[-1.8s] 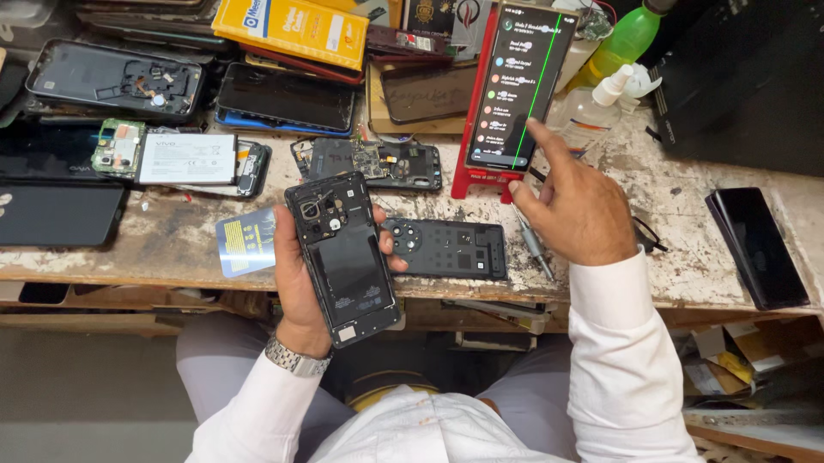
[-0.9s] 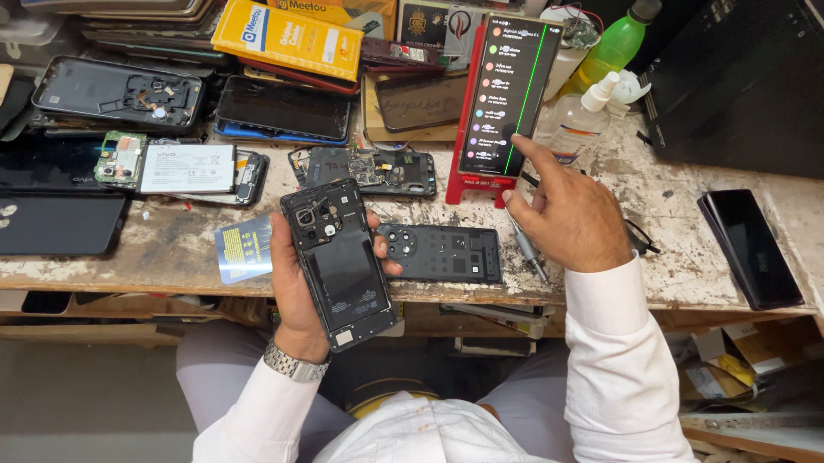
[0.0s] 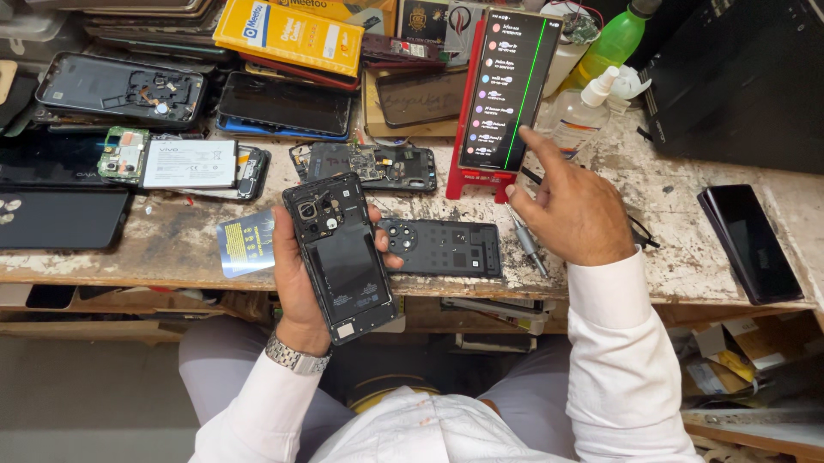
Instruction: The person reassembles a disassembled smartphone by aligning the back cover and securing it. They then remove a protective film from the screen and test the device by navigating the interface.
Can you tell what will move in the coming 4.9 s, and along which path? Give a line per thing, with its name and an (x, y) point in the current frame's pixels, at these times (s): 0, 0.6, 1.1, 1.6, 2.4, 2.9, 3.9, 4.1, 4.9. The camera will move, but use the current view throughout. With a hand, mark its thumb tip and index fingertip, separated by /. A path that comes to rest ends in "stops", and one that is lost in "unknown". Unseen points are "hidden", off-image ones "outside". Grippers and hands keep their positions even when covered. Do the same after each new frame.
right hand: (516, 194)/(528, 127) (513, 191)/(531, 119) (510, 193)/(513, 160) (510, 194)/(512, 160) (513, 193)/(514, 157) (511, 191)/(515, 144) (510, 148)/(540, 71) (523, 167)/(548, 89) (487, 194)/(489, 132)

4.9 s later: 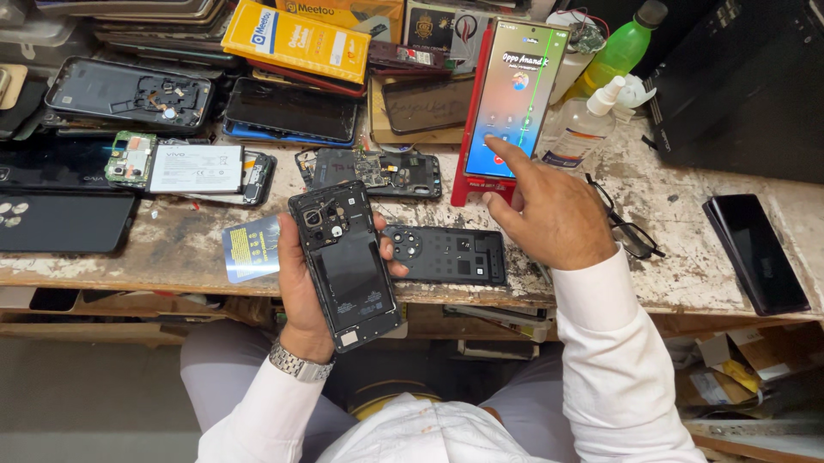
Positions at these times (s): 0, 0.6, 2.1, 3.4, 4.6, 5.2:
black smartphone with exposed internals: (344, 266) (346, 264) (421, 291) stops
silver precision screwdriver: (532, 251) (532, 251) hidden hidden (539, 235) (555, 229)
left hand: (276, 216)/(361, 195) (279, 213)/(363, 194) (379, 233)/(453, 241) (397, 235)/(457, 235) (382, 232)/(445, 237) (391, 234)/(452, 236)
right hand: (491, 202)/(494, 140) (491, 280)/(486, 246) (473, 274)/(474, 222) (473, 275)/(470, 233) (544, 249)/(557, 234) (551, 235)/(560, 230)

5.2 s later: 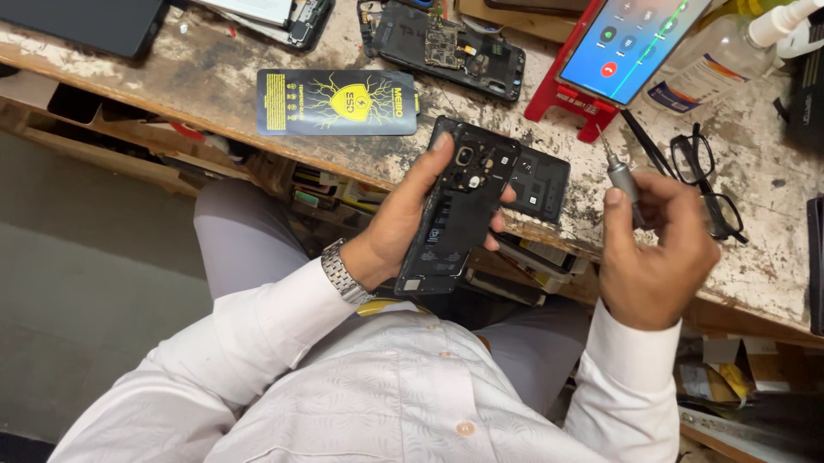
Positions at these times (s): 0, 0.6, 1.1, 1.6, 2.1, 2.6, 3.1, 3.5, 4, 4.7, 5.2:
black smartphone with exposed internals: (458, 210) (458, 216) (462, 218) (462, 220) (463, 218) (462, 218) (457, 213) (456, 215) (457, 218) (463, 229) (464, 226)
silver precision screwdriver: (624, 183) (543, 185) (548, 182) (556, 178) (555, 179) (562, 177) (652, 187) (611, 199) stops
left hand: (440, 136)/(506, 158) (453, 143)/(511, 131) (459, 148)/(510, 133) (459, 148)/(513, 134) (460, 146)/(514, 131) (458, 144)/(512, 129) (436, 129)/(509, 129) (433, 128)/(511, 132) (435, 133)/(511, 138) (449, 145)/(520, 152) (451, 146)/(521, 160)
right hand: (617, 189)/(629, 185) (544, 185)/(561, 178) (554, 180)/(573, 168) (547, 190)/(591, 146) (541, 180)/(565, 177) (554, 183)/(576, 187) (642, 181)/(673, 192) (600, 199)/(623, 213) (603, 193)/(628, 187) (504, 225)/(537, 151) (514, 229)/(530, 160)

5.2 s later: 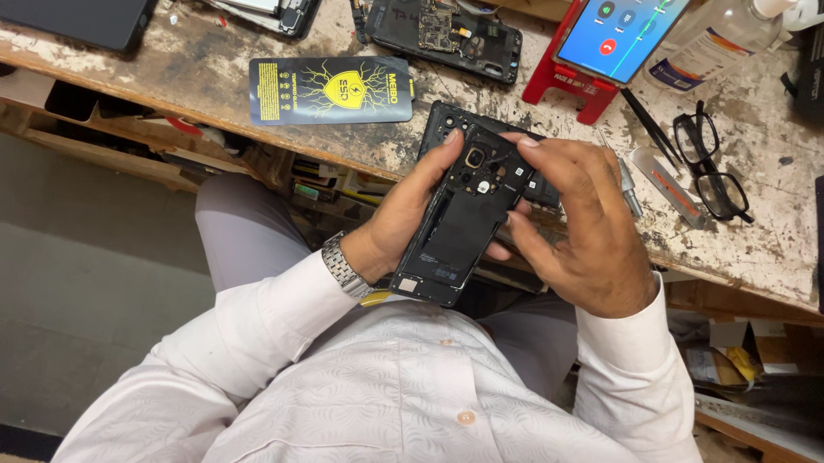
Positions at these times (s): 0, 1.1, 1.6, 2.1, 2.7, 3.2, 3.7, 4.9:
black smartphone with exposed internals: (463, 213) (460, 219) (459, 204) (405, 152) (400, 171) (392, 158) (386, 143) (371, 146)
left hand: (448, 133)/(520, 145) (444, 134)/(512, 139) (441, 114)/(515, 121) (355, 56)/(443, 55) (347, 84)/(438, 90) (333, 55)/(426, 43) (319, 61)/(403, 37) (297, 70)/(378, 42)
right hand: (514, 215)/(528, 143) (514, 211)/(535, 155) (525, 199)/(551, 148) (593, 187)/(617, 167) (585, 213)/(610, 190) (597, 189)/(618, 170) (591, 187)/(611, 165) (586, 190)/(603, 170)

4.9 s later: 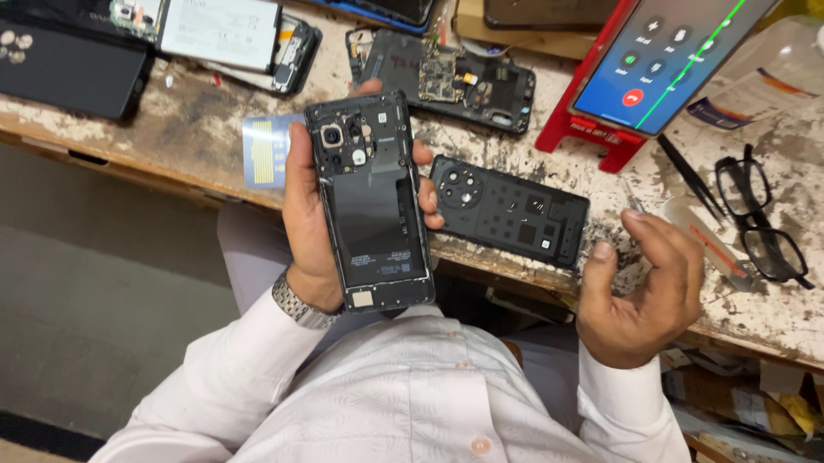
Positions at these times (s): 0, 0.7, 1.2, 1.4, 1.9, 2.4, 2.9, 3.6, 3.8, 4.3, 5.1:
black smartphone with exposed internals: (371, 201) (394, 212) (393, 213) (392, 212) (391, 214) (395, 213) (404, 212) (458, 241) (461, 242) (466, 246) (468, 248)
left hand: (291, 129)/(376, 92) (322, 128)/(407, 91) (323, 128)/(406, 93) (319, 129)/(405, 92) (320, 133)/(405, 95) (325, 130)/(409, 94) (332, 127)/(421, 89) (415, 151)/(508, 141) (422, 151)/(514, 143) (435, 152)/(522, 151) (441, 158)/(527, 157)
right hand: (610, 244)/(630, 225) (603, 245)/(624, 220) (720, 335)/outside unknown

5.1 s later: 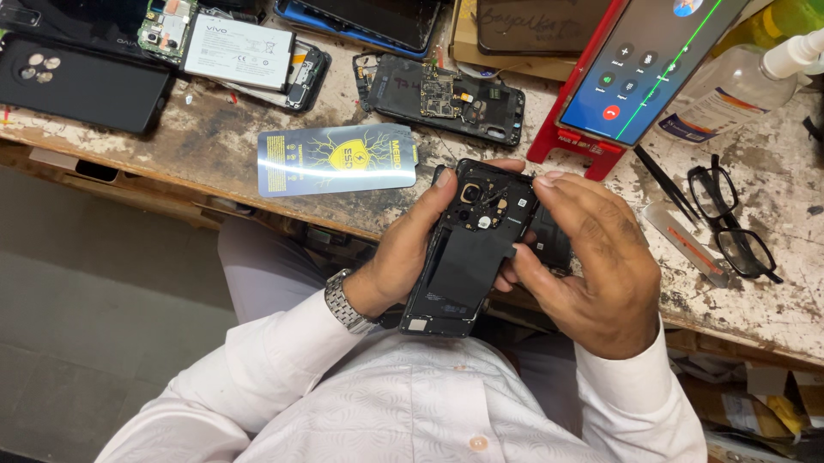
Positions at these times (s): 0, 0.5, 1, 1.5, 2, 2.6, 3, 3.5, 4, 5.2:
black smartphone with exposed internals: (469, 248) (468, 248) (468, 251) (462, 253) (464, 245) (464, 244) (465, 245) (464, 245) (463, 242) (488, 175)
left hand: (442, 165)/(519, 165) (443, 166)/(519, 163) (447, 171)/(521, 169) (443, 173)/(514, 173) (444, 166)/(516, 166) (445, 163)/(517, 162) (446, 165)/(518, 161) (444, 166)/(516, 161) (436, 159)/(510, 156) (521, 236)/(540, 120)
right hand: (519, 245)/(544, 182) (523, 242)/(541, 179) (518, 247)/(544, 190) (514, 249)/(538, 194) (518, 241)/(539, 184) (521, 241)/(538, 184) (518, 241)/(540, 180) (513, 241)/(542, 180) (520, 241)/(550, 183) (550, 252)/(580, 215)

